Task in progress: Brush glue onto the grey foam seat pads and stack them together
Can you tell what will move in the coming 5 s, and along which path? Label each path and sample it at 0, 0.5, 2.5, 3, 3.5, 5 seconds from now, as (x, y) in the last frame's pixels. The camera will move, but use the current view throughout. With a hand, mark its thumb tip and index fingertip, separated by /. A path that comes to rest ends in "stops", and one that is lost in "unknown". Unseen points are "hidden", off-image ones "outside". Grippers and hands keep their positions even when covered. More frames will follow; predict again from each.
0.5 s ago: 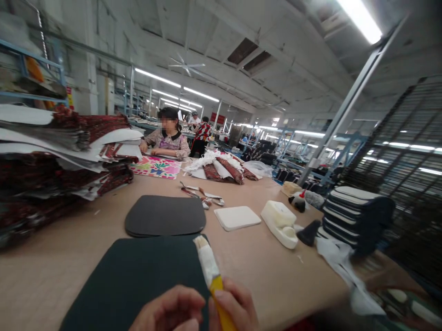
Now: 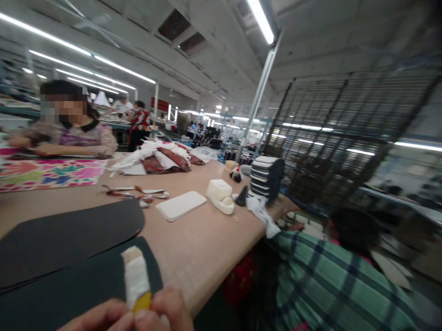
yellow-handled glue brush: hidden hidden (149, 219) (132, 204) hidden (121, 215)
stack of grey foam seat pads: (69, 237) (69, 237) (69, 237) (69, 237) (80, 243) (69, 242)

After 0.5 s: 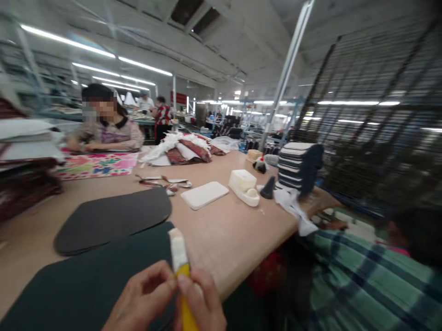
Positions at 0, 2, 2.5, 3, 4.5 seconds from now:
yellow-handled glue brush: hidden (168, 209) (153, 192) hidden (145, 202)
stack of grey foam seat pads: (114, 220) (114, 220) (114, 220) (112, 224) (103, 224)

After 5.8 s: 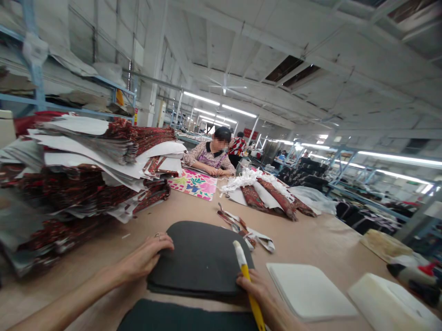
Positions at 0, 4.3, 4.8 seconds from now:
stack of grey foam seat pads: (200, 259) (236, 284) (236, 284)

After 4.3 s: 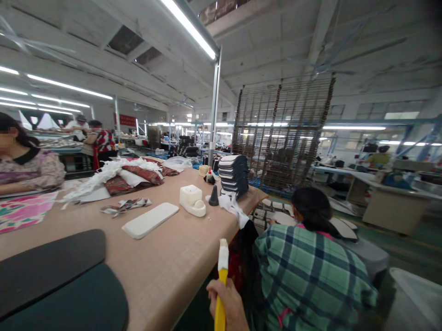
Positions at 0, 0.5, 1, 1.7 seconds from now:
yellow-handled glue brush: (222, 283) (168, 264) (89, 252) (101, 223)
stack of grey foam seat pads: (47, 267) (47, 267) (4, 300) outside
right hand: (214, 294)/(205, 292) (159, 272)/(154, 264) (79, 267)/(80, 257) (77, 235)/(88, 221)

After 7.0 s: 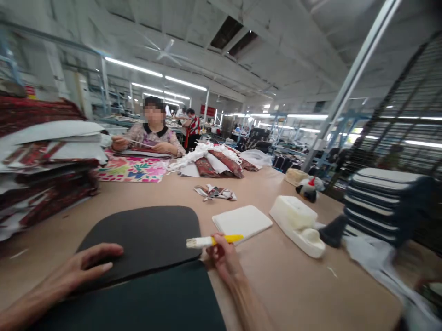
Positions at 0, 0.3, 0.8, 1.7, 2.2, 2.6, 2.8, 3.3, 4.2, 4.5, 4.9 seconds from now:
yellow-handled glue brush: (214, 241) (213, 244) (214, 246) (70, 235) (63, 245) (104, 201) (108, 199) (142, 196) (203, 206) (211, 228) (194, 231)
left hand: (114, 261)/(122, 253) (110, 274)/(124, 261) (107, 279)/(126, 277) (131, 302)/(142, 272) (124, 280)/(138, 270) (131, 278)/(145, 262) (115, 267)/(130, 257) (110, 281)/(127, 258) (112, 271)/(127, 255) (112, 268)/(128, 253) (89, 263)/(114, 249)
right hand: (216, 235)/(216, 236) (213, 239)/(213, 239) (213, 243)/(214, 240) (54, 241)/(64, 241) (49, 253)/(58, 254) (95, 205)/(101, 207) (99, 201)/(104, 204) (135, 198)/(140, 201) (196, 204)/(200, 211) (202, 227)/(208, 237) (175, 234)/(182, 239)

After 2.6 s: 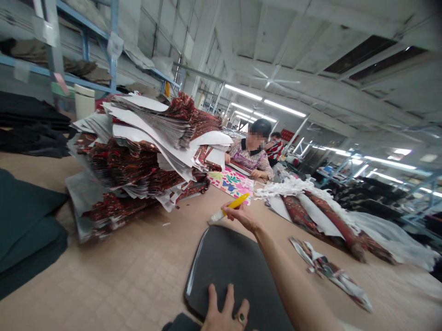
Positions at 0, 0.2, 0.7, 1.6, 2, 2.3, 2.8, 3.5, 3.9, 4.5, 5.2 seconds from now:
yellow-handled glue brush: (230, 208) (233, 208) (259, 221) (353, 299) outside outside (235, 295) outside outside (310, 321) (268, 228)
left hand: outside/(262, 323) (234, 300)/(240, 292) (224, 311)/(236, 290) (223, 294)/(234, 283) (223, 292)/(234, 282) (226, 284)/(239, 278) (217, 279)/(231, 269) (214, 273)/(229, 262) (212, 275)/(229, 265) (211, 277)/(230, 268) (210, 296)/(236, 295)
right hand: (225, 209)/(224, 212) (228, 207)/(226, 209) (253, 219)/(253, 224) (341, 285)/(340, 299) outside outside (226, 300)/(223, 295) outside outside (288, 312)/(285, 315) (258, 222)/(258, 228)

